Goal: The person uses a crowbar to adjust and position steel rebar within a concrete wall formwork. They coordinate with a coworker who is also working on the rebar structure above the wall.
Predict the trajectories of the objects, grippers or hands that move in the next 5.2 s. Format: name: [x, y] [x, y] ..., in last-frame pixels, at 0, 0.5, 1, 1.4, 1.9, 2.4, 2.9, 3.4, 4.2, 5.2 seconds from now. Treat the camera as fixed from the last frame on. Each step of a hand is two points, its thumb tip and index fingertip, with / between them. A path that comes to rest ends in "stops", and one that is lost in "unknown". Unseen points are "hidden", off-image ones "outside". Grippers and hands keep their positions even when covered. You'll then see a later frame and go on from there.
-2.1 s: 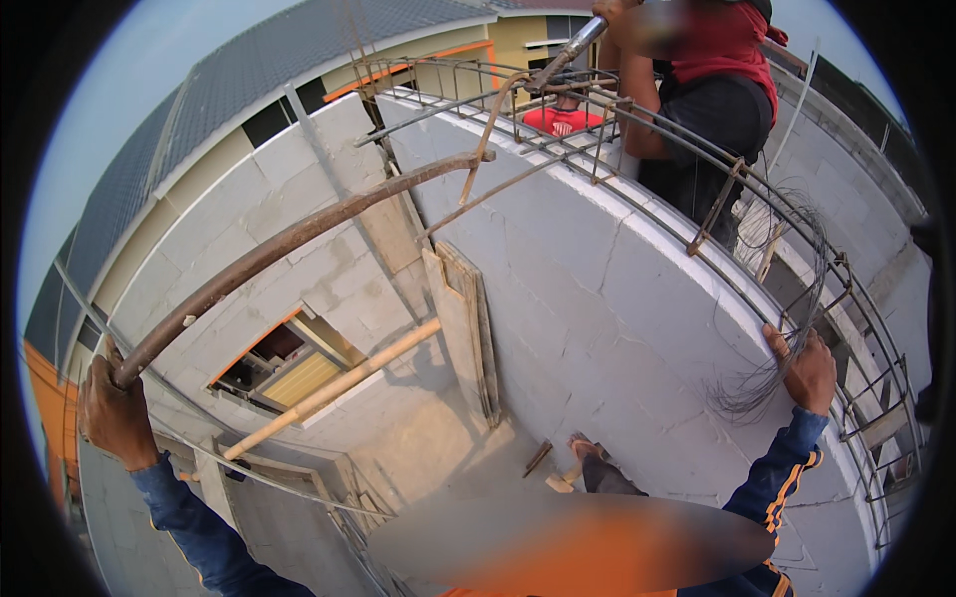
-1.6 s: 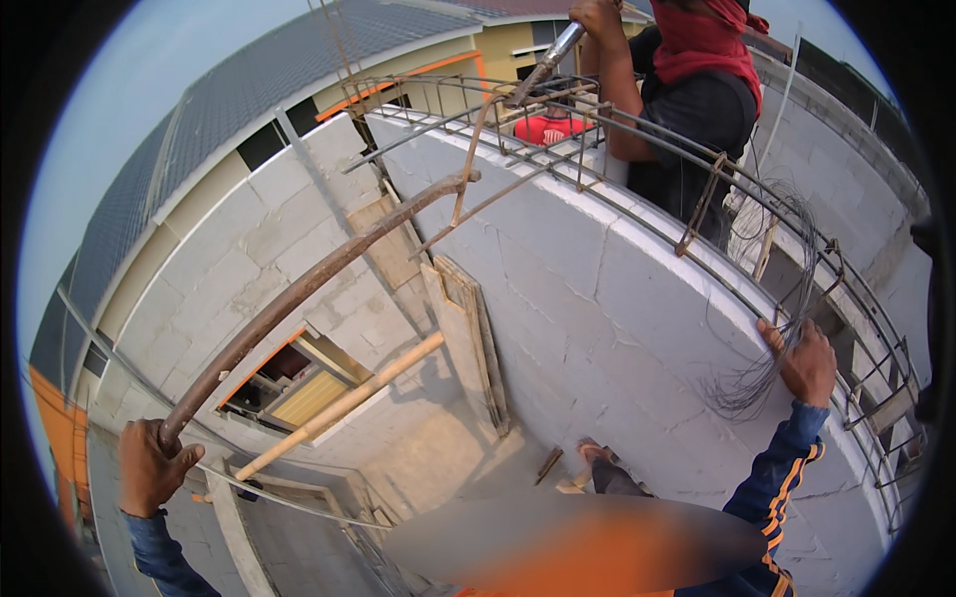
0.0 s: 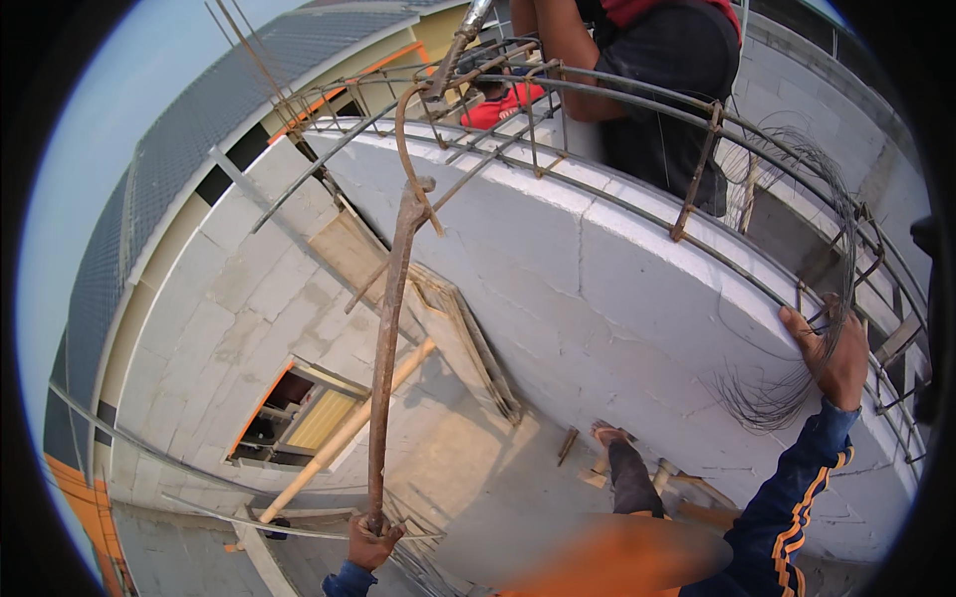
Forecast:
long rusty crowbar (rebar bender): [385, 351] [378, 338] [373, 333] [396, 325] [409, 306] [423, 291] [439, 273] [456, 251] [445, 274] [302, 333]
rusty rebar with hooked end: [400, 119] [394, 125] [393, 123] [394, 120] [376, 115] [364, 112] [339, 111] [323, 103] [355, 119] [389, 113]
left hand: [401, 524]/[382, 537] [389, 516]/[372, 525] [375, 506]/[356, 512] [409, 486]/[391, 493] [445, 451]/[429, 460] [472, 420]/[458, 430] [511, 383]/[498, 393] [540, 349]/[529, 359] [515, 387]/[502, 397] [263, 517]/[243, 521]
right hand: [787, 314]/[829, 307] [792, 315]/[834, 304] [792, 315]/[834, 304] [795, 317]/[837, 303] [798, 319]/[840, 304] [800, 322]/[841, 304] [799, 329]/[843, 310] [799, 331]/[841, 312] [789, 323]/[836, 308] [773, 319]/[824, 305]

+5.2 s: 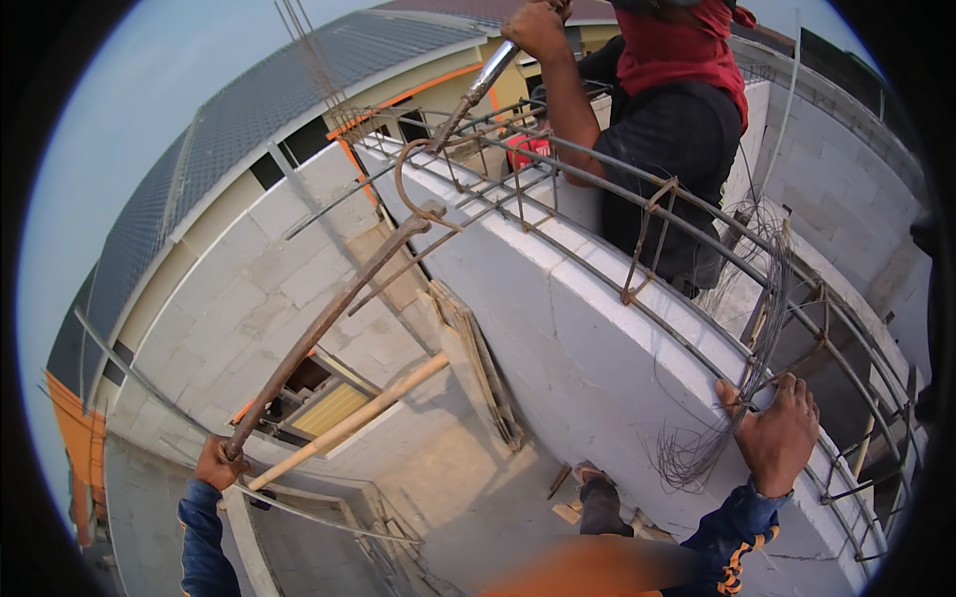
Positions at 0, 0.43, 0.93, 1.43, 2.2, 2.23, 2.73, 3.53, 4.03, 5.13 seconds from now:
long rusty crowbar (rebar bender): [320, 325] [330, 336] [346, 340] [290, 313] [336, 331] [337, 332] [316, 326] [351, 328] [392, 331] [428, 314]
left hand: [251, 467]/[233, 465] [271, 484]/[250, 480] [316, 498]/[294, 501] [218, 458]/[191, 452] [293, 494]/[272, 500] [298, 494]/[277, 500] [269, 481]/[251, 489] [315, 482]/[297, 492] [375, 490]/[365, 503] [453, 448]/[438, 459]

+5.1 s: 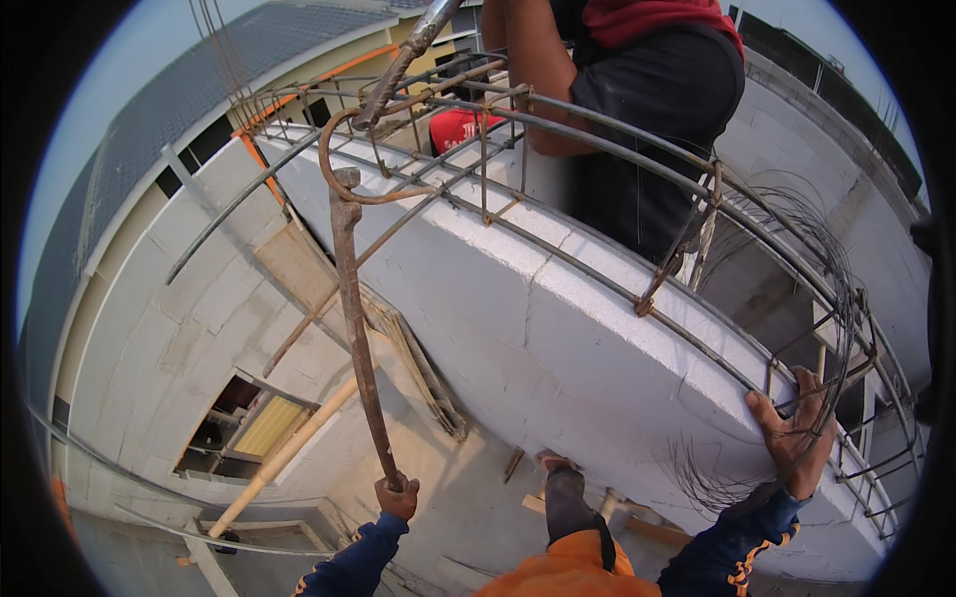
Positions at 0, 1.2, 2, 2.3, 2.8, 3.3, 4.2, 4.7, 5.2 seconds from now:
long rusty crowbar (rebar bender): [357, 328] [417, 284] [281, 424] [180, 472] [136, 382] [86, 295] [128, 47] hidden hidden
rusty rebar with hooked end: [324, 152] [366, 146] [330, 151] [330, 151] [330, 151] [330, 151] [330, 151] [334, 149] [340, 147]
left hand: [416, 479]/[402, 493] [473, 413]/[464, 429] [444, 530]/[447, 547] outside outside unknown
right hand: [749, 399]/[802, 373] [747, 395]/[799, 379] [731, 391]/[780, 367] [732, 392]/[778, 357] [732, 401]/[776, 356] [734, 407]/[777, 359] stops

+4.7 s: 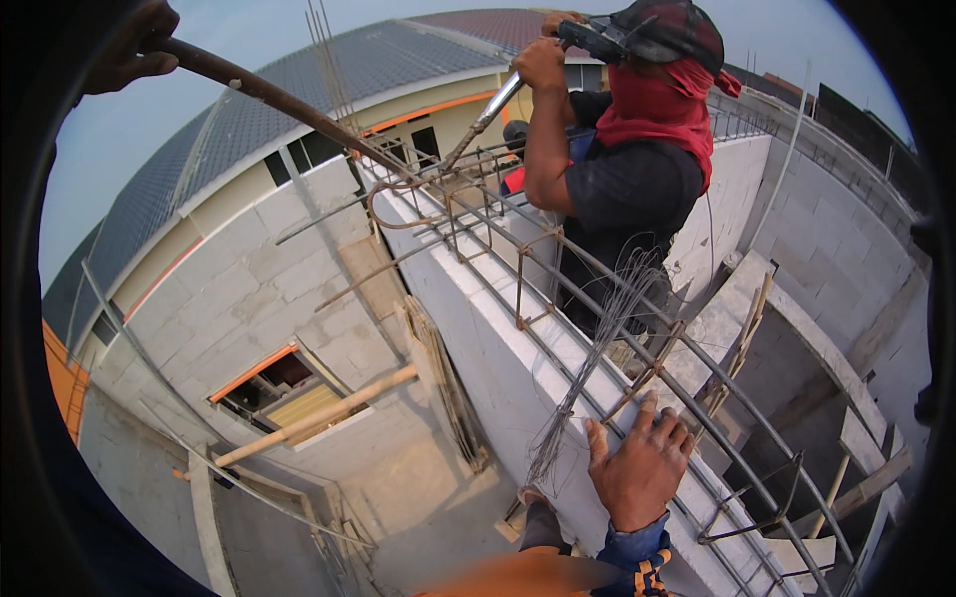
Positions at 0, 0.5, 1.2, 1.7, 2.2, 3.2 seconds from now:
long rusty crowbar (rebar bender): [300, 103] [333, 79] [338, 69] [350, 69] [365, 64] [356, 65]

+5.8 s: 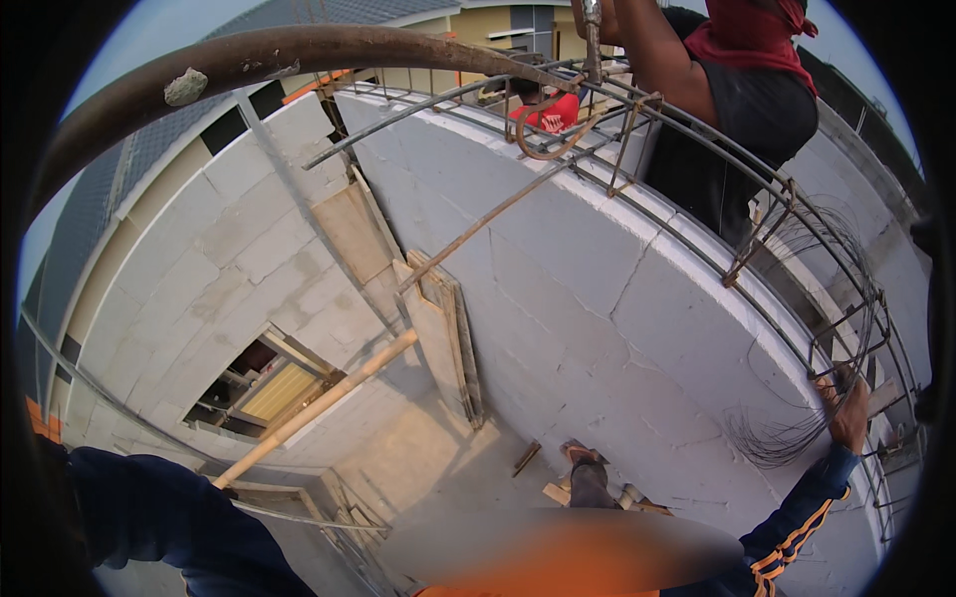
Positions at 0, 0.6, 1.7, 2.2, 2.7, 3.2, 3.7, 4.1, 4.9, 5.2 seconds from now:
long rusty crowbar (rebar bender): hidden hidden [361, 225] [347, 214] [350, 223] [339, 212] [346, 216] [368, 215] [380, 203] [377, 194]
right hand: [823, 383]/[842, 371] [833, 376]/[847, 370] [813, 376]/[832, 368] [805, 379]/[828, 365] [808, 380]/[828, 363] [810, 381]/[832, 365] [824, 384]/[841, 370] [819, 386]/[849, 370] [811, 378]/[840, 373] [801, 379]/[831, 375]

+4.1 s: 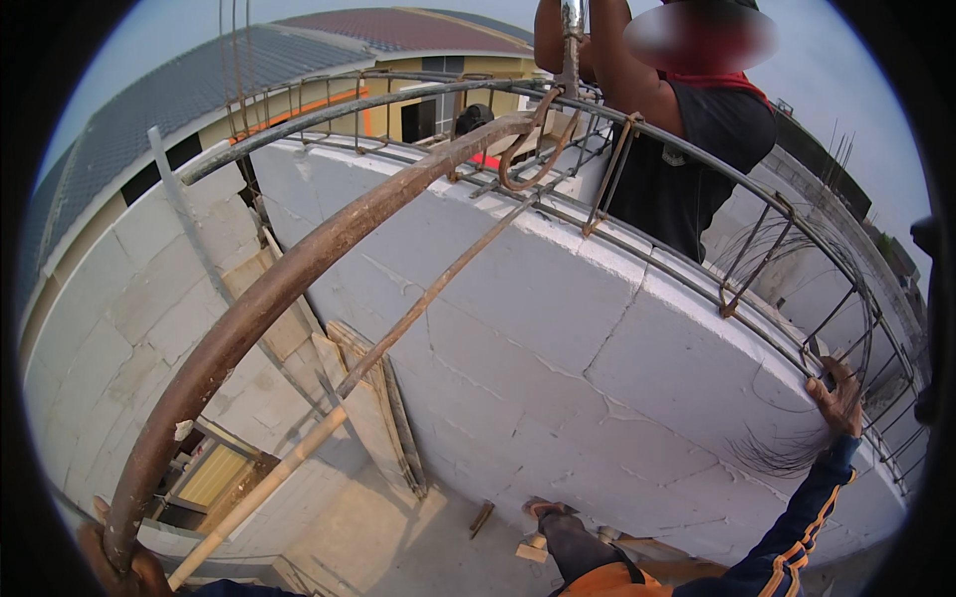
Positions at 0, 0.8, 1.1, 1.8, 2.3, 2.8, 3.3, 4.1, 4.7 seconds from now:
long rusty crowbar (rebar bender): [284, 281] [297, 265] [294, 251] [266, 269] [264, 283] [282, 303] [284, 283] [293, 332] [277, 294]
rusty rebar with hooked end: [505, 176] [502, 174] [507, 171] [507, 171] [505, 170] [473, 174] [493, 174] [472, 180] [481, 178]
left hand: [101, 505]/[77, 490] [106, 497]/[99, 506] [85, 493]/[84, 511] [105, 523]/[93, 520] [117, 536]/[109, 540] [153, 559]/[145, 567] [135, 527]/[122, 520] [177, 592]/[165, 596] [136, 550]/[113, 530]
right hand: [807, 386]/[825, 361] [802, 381]/[821, 366] [792, 386]/[813, 371] [735, 348]/[716, 259] [533, 136]/[549, 153] [509, 154]/[514, 154] [568, 148]/[544, 131] [500, 159]/[497, 156] [509, 142]/[504, 149]

